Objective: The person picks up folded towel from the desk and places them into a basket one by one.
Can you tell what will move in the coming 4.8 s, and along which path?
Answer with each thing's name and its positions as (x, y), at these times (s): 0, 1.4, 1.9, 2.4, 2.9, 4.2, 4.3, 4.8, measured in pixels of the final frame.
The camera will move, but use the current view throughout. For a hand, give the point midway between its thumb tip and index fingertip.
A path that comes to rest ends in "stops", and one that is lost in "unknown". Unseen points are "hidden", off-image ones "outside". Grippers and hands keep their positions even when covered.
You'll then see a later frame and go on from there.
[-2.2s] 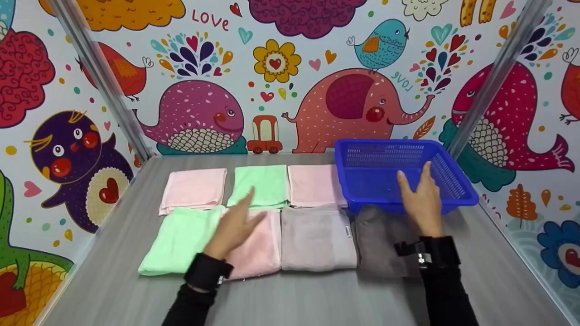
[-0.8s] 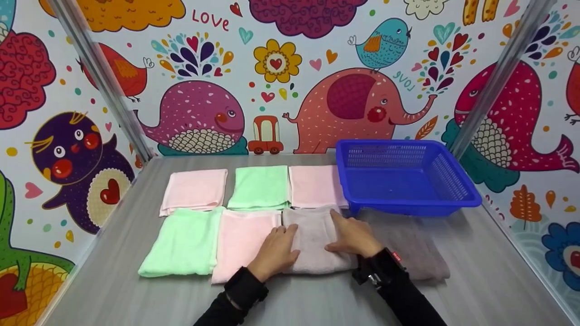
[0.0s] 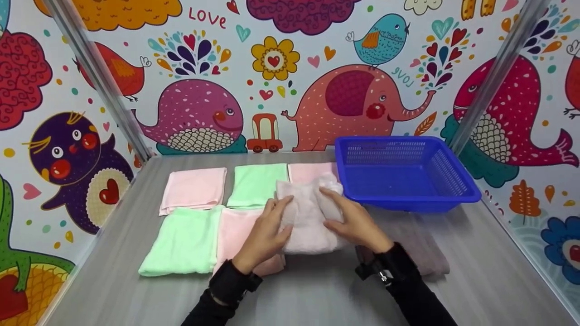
light grey folded towel: (310, 216) (340, 176) (376, 152) (378, 166) (377, 175) stops
left hand: (293, 215) (322, 184) (355, 163) (361, 178) (360, 187) (364, 189) (366, 186) (323, 192)
right hand: (323, 210) (355, 175) (393, 154) (391, 167) (386, 185) (390, 189) (390, 186) (388, 183)

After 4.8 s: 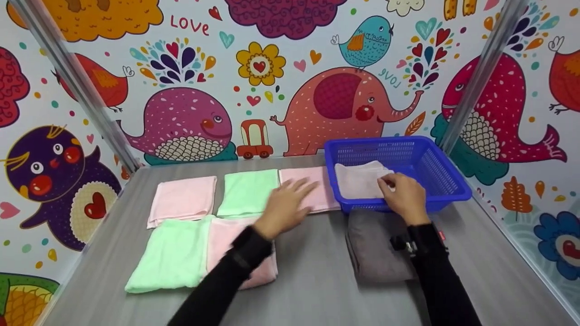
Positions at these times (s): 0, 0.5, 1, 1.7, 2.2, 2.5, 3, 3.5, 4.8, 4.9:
pink folded towel: (231, 240) (243, 254) (266, 253) (305, 253) (305, 253) (305, 253) (303, 254) (300, 254) (358, 167) (361, 164)
left hand: (314, 198) (227, 255) (257, 253) (292, 256) (291, 255) (291, 254) (292, 253) (292, 254) (347, 182) (351, 180)
right hand: (380, 185) (387, 201) (387, 202) (386, 201) (352, 195) (315, 238) (310, 249) (303, 252) (378, 174) (383, 171)

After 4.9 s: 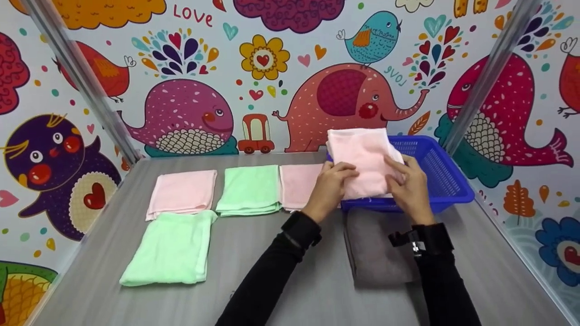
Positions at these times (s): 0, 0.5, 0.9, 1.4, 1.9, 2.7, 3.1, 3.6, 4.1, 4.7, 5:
pink folded towel: (363, 163) (370, 174) (368, 173) (367, 175) (369, 175) (364, 176) stops
mint green folded towel: (170, 248) (170, 248) (170, 248) (170, 248) (170, 248) (176, 248) (194, 251) (259, 245) (267, 250) (299, 249) (301, 249)
left hand: (352, 178) (358, 190) (361, 186) (360, 191) (360, 185) (171, 240) (193, 245) (255, 240) (254, 257) (284, 260) (287, 260)
right hand: (385, 171) (388, 181) (375, 190) (373, 195) stops

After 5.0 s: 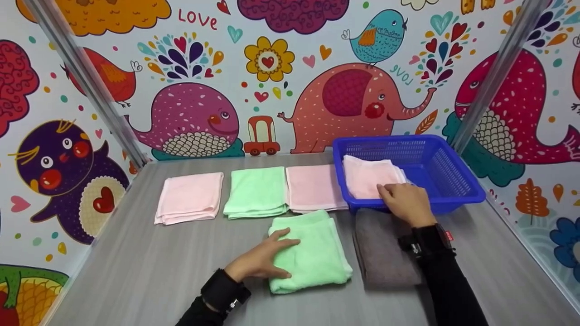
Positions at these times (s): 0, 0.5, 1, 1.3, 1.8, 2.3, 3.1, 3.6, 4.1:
right hand: (381, 195) (346, 190) (315, 242) (314, 243) (311, 249) (312, 249) (308, 245) (314, 247) (315, 247)

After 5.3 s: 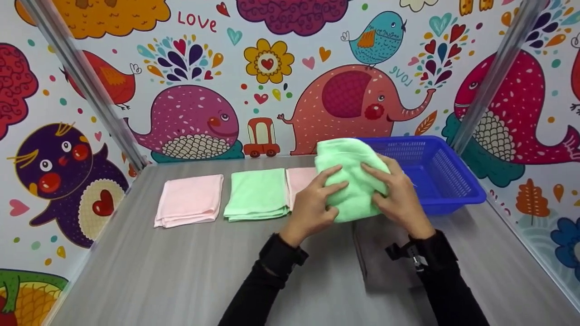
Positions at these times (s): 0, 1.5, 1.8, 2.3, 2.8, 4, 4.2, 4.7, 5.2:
mint green folded towel: (353, 179) (375, 171) stops
pink folded towel with tag: (300, 182) (300, 182) (300, 182) (300, 182) (300, 182) (317, 184) (320, 188) (323, 203) (322, 227)
left hand: (340, 197) (369, 195) (371, 200) (363, 208) (365, 206) (323, 205) (325, 210) (327, 226) (324, 253)
right hand: (369, 182) (396, 173) (382, 184) (376, 190) stops

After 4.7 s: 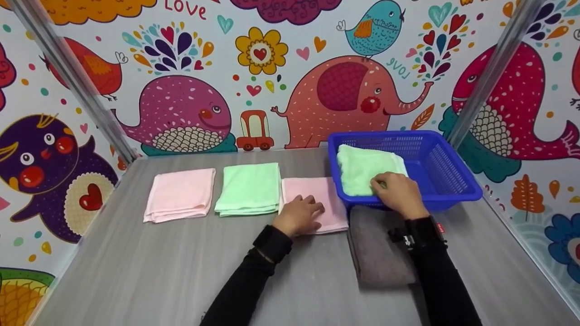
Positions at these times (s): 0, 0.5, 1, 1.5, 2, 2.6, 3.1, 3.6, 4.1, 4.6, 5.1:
pink folded towel with tag: (314, 201) (313, 226) (312, 237) (313, 242) (310, 245) (311, 247) (312, 247) (307, 246) (299, 223) (302, 202) (326, 185)
left hand: (321, 222) (316, 249) (320, 260) (317, 253) (291, 234) (292, 238) (293, 221) (282, 230) (280, 219) (282, 198) (305, 186)
right hand: (371, 187) (371, 187) (371, 186) (357, 186) (313, 227) (321, 230) (322, 233) (316, 224) (314, 209) (321, 192) (345, 175)

